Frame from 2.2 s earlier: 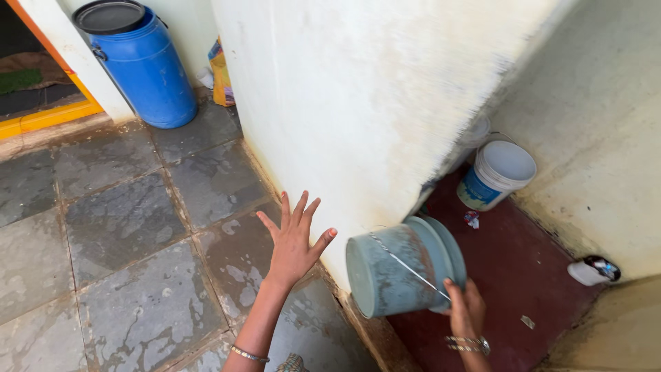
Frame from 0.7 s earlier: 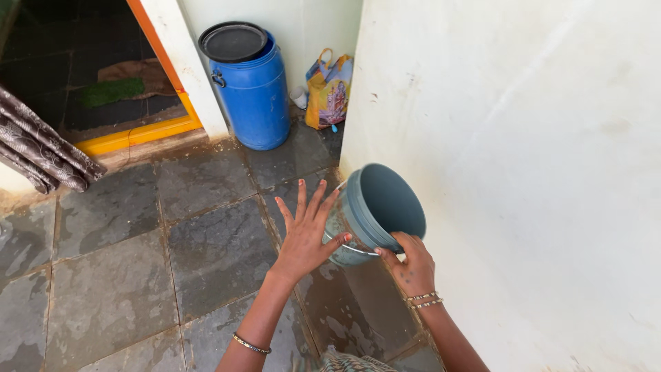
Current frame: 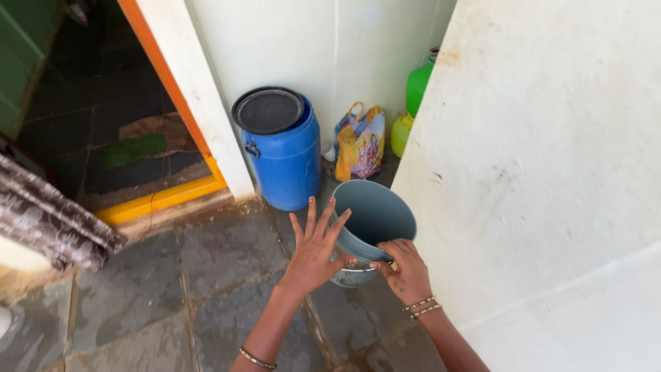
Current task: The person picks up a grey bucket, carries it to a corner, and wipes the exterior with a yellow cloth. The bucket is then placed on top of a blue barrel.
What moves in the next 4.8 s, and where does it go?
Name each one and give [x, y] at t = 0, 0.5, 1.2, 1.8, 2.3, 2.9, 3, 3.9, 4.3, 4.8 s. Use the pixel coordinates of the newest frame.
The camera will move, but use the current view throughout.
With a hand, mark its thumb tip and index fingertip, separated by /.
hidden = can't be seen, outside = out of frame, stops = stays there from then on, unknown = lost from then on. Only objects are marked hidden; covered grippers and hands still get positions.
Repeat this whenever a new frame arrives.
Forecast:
grey plastic bucket: [370, 229] [350, 168] [367, 77] [384, 37] [415, 19] outside outside outside outside outside
left hand: [355, 263]/[349, 213] [341, 181]/[335, 141] [358, 86]/[356, 62] [376, 49]/[378, 32] [408, 32]/[407, 17] outside outside outside outside outside
right hand: [372, 264]/[380, 245] [362, 176]/[367, 157] [375, 75]/[377, 56] [392, 42]/[398, 19] [430, 30]/[451, 6] outside outside outside outside outside

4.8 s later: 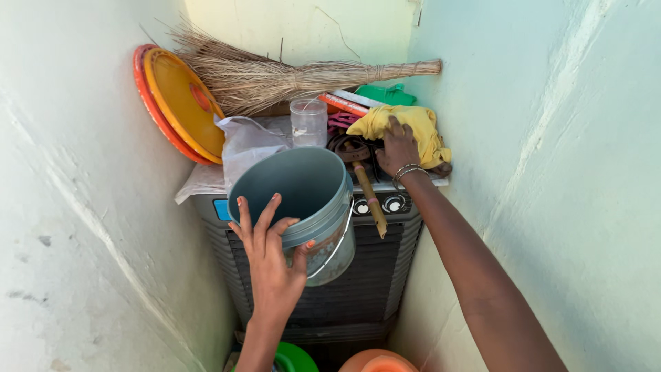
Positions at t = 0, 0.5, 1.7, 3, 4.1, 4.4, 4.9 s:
grey plastic bucket: [295, 213] [293, 212] [310, 244] [333, 284] [304, 312] [301, 302] [303, 310]
yellow cloth: [405, 130] [404, 132] [380, 290] [452, 313] outside outside outside
left hand: [308, 240]/[295, 225] [304, 240]/[290, 225] [291, 254]/[268, 241] [312, 292]/[279, 275] [292, 326]/[267, 302] [298, 328]/[268, 310] [294, 334]/[262, 311]
right hand: [378, 153]/[385, 133] [414, 114]/[417, 91] [340, 272]/[352, 219] [494, 226]/[500, 210] [331, 345]/[339, 296] [342, 324]/[351, 277] [388, 261]/[377, 250]

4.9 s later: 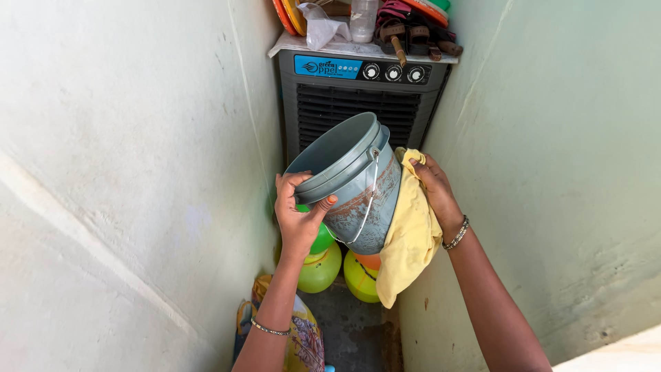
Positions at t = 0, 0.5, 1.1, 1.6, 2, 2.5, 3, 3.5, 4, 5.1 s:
grey plastic bucket: [346, 181] [353, 195] [337, 219] [327, 222] [345, 221] [354, 242] [354, 252] [351, 252] [398, 258] [603, 313]
yellow cloth: [410, 227] [406, 243] [386, 272] [392, 274] [399, 286] [397, 302] [411, 308] [399, 300] [413, 312] outside
left hand: [338, 196]/[313, 180] [338, 208]/[313, 183] [326, 240]/[303, 222] [321, 257]/[294, 246] [327, 265]/[304, 245] [330, 258]/[324, 248] [333, 259]/[318, 243] [325, 251]/[325, 263] [358, 254]/[365, 265] [646, 347]/[618, 340]
right hand: [413, 162]/[403, 156] [401, 181]/[409, 165] [344, 248]/[355, 217] [398, 193]/[391, 190] [438, 219]/[402, 216] [406, 265]/[438, 233] [419, 281]/[462, 258] [390, 248]/[404, 226] [370, 300]/[379, 274] outside

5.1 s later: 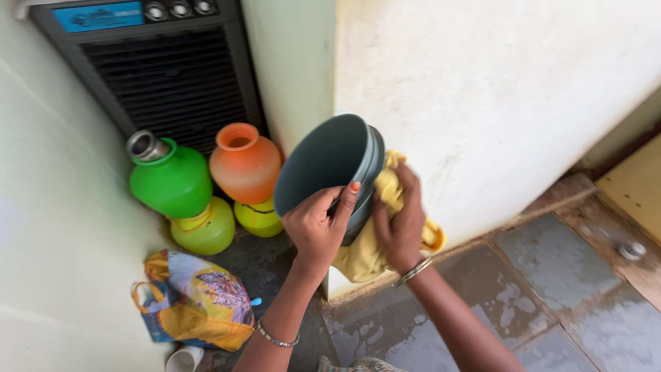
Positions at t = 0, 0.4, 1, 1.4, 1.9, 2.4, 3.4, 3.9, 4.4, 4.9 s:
grey plastic bucket: [333, 178] [419, 181] [588, 232] outside outside outside outside outside outside outside
yellow cloth: [384, 222] [464, 238] [619, 301] outside outside outside outside outside outside outside
left hand: [355, 183]/[348, 189] [449, 187]/[437, 192] [583, 221]/[564, 233] outside/[656, 278] outside/[655, 306] outside outside outside outside outside
right hand: [382, 195]/[396, 168] [455, 213]/[476, 186] [554, 286]/[585, 255] outside outside outside outside outside outside outside

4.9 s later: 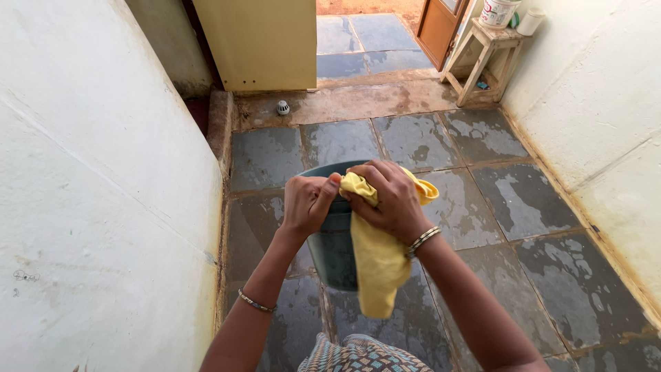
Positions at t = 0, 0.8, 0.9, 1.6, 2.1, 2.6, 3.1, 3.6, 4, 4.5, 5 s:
grey plastic bucket: [341, 225] [343, 223] [342, 225] [360, 245] [432, 210] [458, 225] [460, 258] [468, 278] [515, 313] outside outside
yellow cloth: [382, 238] [391, 216] [386, 221] [420, 249] [450, 257] [467, 293] [464, 287] [463, 319] [506, 362] outside outside
left hand: [335, 176]/[318, 200] [351, 162]/[345, 178] [351, 158]/[335, 184] [332, 164]/[340, 196] [400, 184]/[384, 176] [414, 214]/[421, 178] [428, 229]/[446, 204] [458, 241]/[479, 227] [501, 272]/[518, 244] [554, 329]/[597, 317] outside
right hand: [347, 194]/[352, 171] [353, 177]/[366, 164] [345, 183]/[365, 173] [397, 209]/[396, 186] [412, 236]/[439, 222] [535, 275]/[539, 267] [456, 250]/[474, 244] [412, 322]/[433, 286] [461, 341]/[475, 318] [477, 348]/[520, 357] outside

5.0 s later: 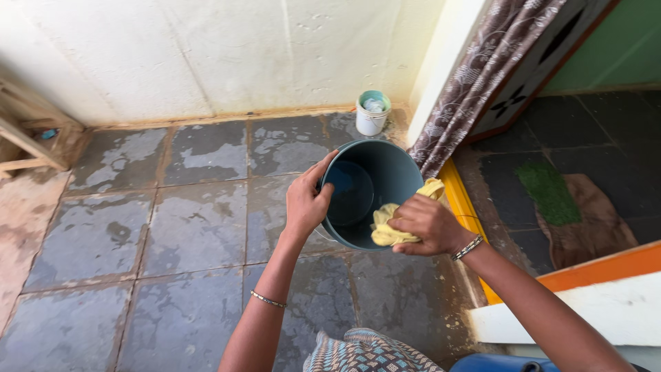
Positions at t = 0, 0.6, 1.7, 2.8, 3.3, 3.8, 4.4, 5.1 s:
grey plastic bucket: [372, 194] [407, 195] [431, 192] [538, 298] outside outside outside outside
yellow cloth: [403, 217] [417, 224] [442, 229] [569, 326] outside outside outside outside
left hand: [327, 189]/[334, 151] [370, 187]/[374, 150] [391, 171]/[390, 151] [496, 295]/[534, 243] outside/[564, 355] outside outside outside
right hand: [392, 251]/[391, 223] [431, 211]/[422, 221] [415, 258]/[423, 226] [510, 331]/[544, 319] outside outside outside outside

